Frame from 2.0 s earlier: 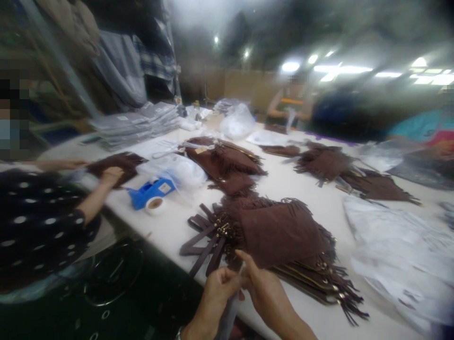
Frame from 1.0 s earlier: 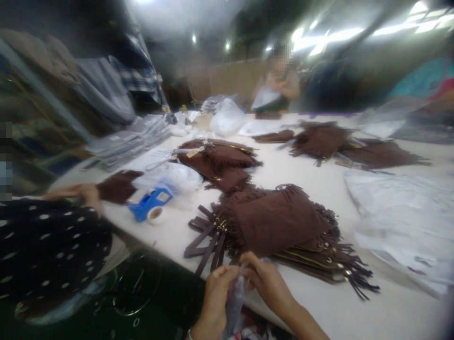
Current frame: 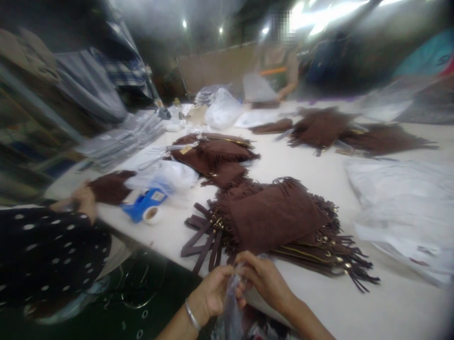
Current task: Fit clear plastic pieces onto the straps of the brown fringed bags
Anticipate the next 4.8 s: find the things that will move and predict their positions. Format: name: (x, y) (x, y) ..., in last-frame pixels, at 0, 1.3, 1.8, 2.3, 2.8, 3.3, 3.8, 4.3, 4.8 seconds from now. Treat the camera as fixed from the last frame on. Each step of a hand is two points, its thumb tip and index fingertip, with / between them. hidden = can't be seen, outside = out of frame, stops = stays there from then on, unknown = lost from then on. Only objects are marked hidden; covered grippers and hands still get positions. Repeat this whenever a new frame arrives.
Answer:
long clear plastic sleeve: (232, 300) (233, 308) (226, 312) (225, 313) (224, 304) (221, 309) (224, 310) (225, 317) (225, 308)
right hand: (244, 270)/(237, 268) (247, 271)/(238, 263) (260, 279)/(248, 260) (252, 285)/(247, 287) (251, 275)/(242, 278) (245, 268)/(240, 270) (244, 267)/(242, 268) (242, 268)/(237, 272) (245, 260)/(242, 265)

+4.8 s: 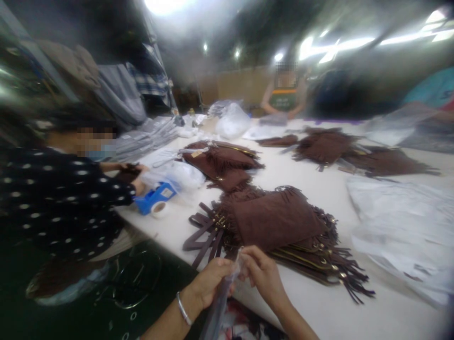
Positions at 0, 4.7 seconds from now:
left hand: (239, 265)/(240, 275) (229, 236)/(232, 237)
right hand: (244, 253)/(241, 258) (367, 200)/(352, 200)

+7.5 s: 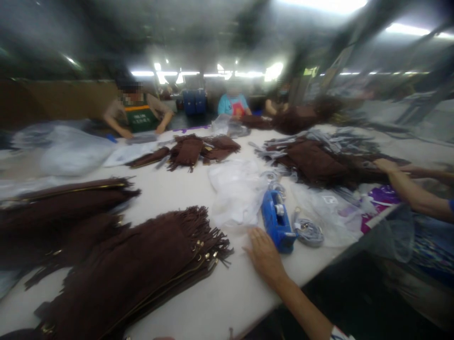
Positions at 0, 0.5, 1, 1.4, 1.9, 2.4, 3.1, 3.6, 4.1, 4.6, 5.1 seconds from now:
small clear plastic sleeve: hidden hidden (243, 266) (244, 274) (226, 336) outside outside outside outside outside outside
right hand: (245, 246)/(247, 230) (249, 259)/(248, 243) (255, 316)/(249, 290) (262, 314)/(251, 291) (257, 322)/(246, 322) (182, 333)/(186, 324) outside outside outside outside outside

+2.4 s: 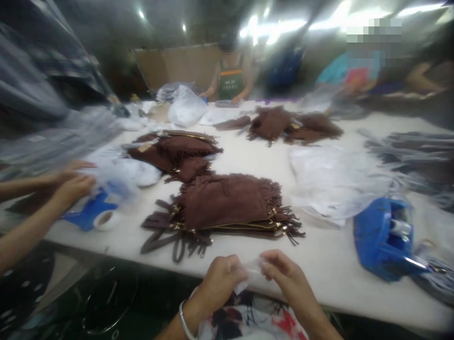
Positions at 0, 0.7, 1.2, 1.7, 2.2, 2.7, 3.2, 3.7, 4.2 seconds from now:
small clear plastic sleeve: (252, 272) (209, 277) (185, 278) (179, 272) (180, 269) (181, 270) (185, 268) stops
left hand: (247, 275)/(244, 280) (211, 274)/(208, 283) (187, 278)/(181, 282) (175, 279)/(169, 282) (178, 275)/(172, 277) (182, 273)/(174, 278) (186, 273)/(180, 278) (185, 263)/(189, 271) (186, 253)/(196, 256)
right hand: (263, 263)/(263, 260) (221, 260)/(221, 258) (210, 245)/(211, 238) (181, 249)/(186, 253) (179, 247)/(183, 249) (180, 246)/(185, 250) (182, 247)/(185, 249) (185, 248)/(192, 249) (184, 244)/(189, 248)

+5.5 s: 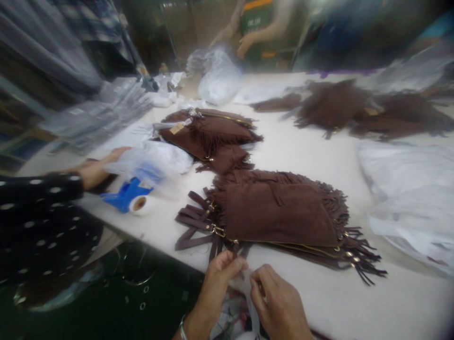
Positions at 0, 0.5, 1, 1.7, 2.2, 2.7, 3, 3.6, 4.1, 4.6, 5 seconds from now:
small clear plastic sleeve: (248, 293) (249, 287) (231, 290) (228, 297) (229, 289) (225, 287) (214, 287) (213, 290) (219, 293) (230, 312) (232, 306)
left hand: (244, 258)/(243, 265) (236, 261)/(242, 258) (235, 274)/(238, 274) (225, 271)/(236, 284) (234, 284)/(239, 281) (230, 290)/(230, 289) (219, 281)/(222, 290) (220, 287)/(224, 288) (225, 294)/(225, 291) (237, 322)/(241, 320) (243, 320)/(239, 318)
right hand: (256, 283)/(253, 289) (250, 272)/(251, 280) (240, 252)/(236, 249) (232, 248)/(231, 248) (235, 248)/(233, 253) (234, 248)/(231, 249) (236, 250)/(237, 249) (243, 271)/(244, 269) (232, 311)/(225, 292) (252, 302)/(250, 316) (258, 316)/(255, 296)

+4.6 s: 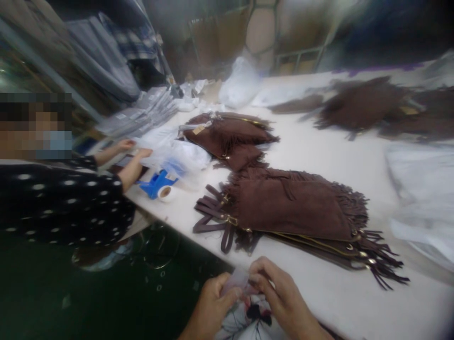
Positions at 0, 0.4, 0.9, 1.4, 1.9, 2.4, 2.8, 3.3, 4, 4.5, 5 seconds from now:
small clear plastic sleeve: (238, 280) (240, 277) (239, 277) (224, 267) (221, 265) (227, 264) (235, 250) (244, 251) (249, 245) (248, 243) (249, 240)
left hand: (243, 289)/(247, 290) (249, 289)/(246, 290) (244, 286)/(242, 288) (224, 274)/(224, 283) (215, 271)/(216, 278) (219, 267)/(223, 271) (237, 262)/(238, 262) (240, 253)/(247, 248) (243, 236)/(247, 235) (245, 228)/(245, 235) (244, 229)/(249, 236)
right hand: (257, 274)/(255, 285) (262, 286)/(261, 273) (245, 280)/(249, 288) (248, 241)/(252, 242) (238, 238)/(241, 248) (238, 238)/(242, 250) (246, 239)/(244, 242) (250, 247)/(252, 256) (255, 233)/(256, 244) (252, 232)/(252, 237) (252, 239)/(248, 236)

